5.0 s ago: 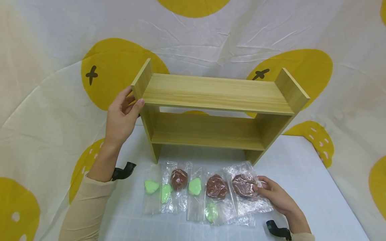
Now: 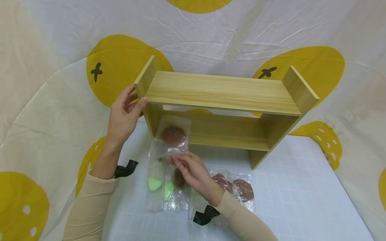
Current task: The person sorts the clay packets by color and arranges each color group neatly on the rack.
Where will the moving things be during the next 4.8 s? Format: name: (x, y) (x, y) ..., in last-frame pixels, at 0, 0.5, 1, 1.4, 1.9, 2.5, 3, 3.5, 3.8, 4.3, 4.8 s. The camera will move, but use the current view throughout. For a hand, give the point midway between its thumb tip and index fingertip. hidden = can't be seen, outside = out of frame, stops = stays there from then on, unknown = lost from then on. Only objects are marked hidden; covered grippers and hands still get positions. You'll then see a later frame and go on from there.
brown clay in clear packet: (173, 137) (174, 131) (174, 130) (175, 128) stops
right hand: (174, 154) (176, 148) (179, 152) (178, 149) (177, 148) (188, 155) (201, 156) (217, 159) (230, 163) (249, 168) (254, 176)

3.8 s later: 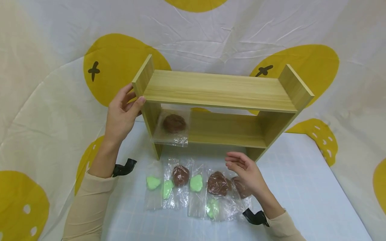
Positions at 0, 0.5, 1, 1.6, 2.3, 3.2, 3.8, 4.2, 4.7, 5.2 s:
brown clay in clear packet: (241, 188) (241, 188) (241, 188) (240, 188) (239, 188) (240, 187) (241, 185) (246, 181) (253, 176) (254, 174)
right hand: (228, 161) (247, 165) (252, 173) (251, 181) (247, 183) (246, 189) (249, 187) (256, 184) (264, 178) (267, 176)

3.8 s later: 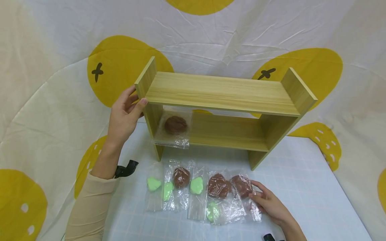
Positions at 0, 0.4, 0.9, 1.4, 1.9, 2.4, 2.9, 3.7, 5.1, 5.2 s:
brown clay in clear packet: (242, 188) (248, 184) (254, 179) (256, 177) (245, 173) (234, 160) (218, 148) (204, 137) (205, 131) (205, 131)
right hand: (250, 190) (257, 187) (265, 182) (269, 180) (258, 174) (246, 163) (230, 150) (215, 140) (215, 153) (216, 153)

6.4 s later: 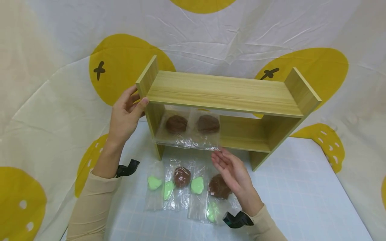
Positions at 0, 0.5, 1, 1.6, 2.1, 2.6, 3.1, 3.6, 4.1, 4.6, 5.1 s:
brown clay in clear packet: (220, 187) (220, 187) (220, 187) (220, 187) (220, 187) (220, 187) (220, 189) (219, 188) (220, 187) (222, 184) (229, 182)
right hand: (221, 152) (225, 156) (233, 161) (236, 171) (236, 179) (236, 184) (234, 186) (233, 188) (231, 191) (235, 184) (242, 180)

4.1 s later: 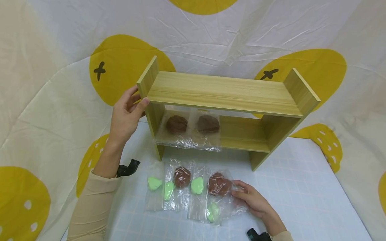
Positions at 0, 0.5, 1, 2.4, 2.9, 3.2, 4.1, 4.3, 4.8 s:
brown clay in clear packet: (221, 187) (223, 184) (229, 181) (238, 182) (239, 162) (238, 150) (232, 143) stops
right hand: (231, 191) (235, 184) (242, 180) (255, 179) (255, 162) (253, 154) (246, 146) (247, 149) (250, 163)

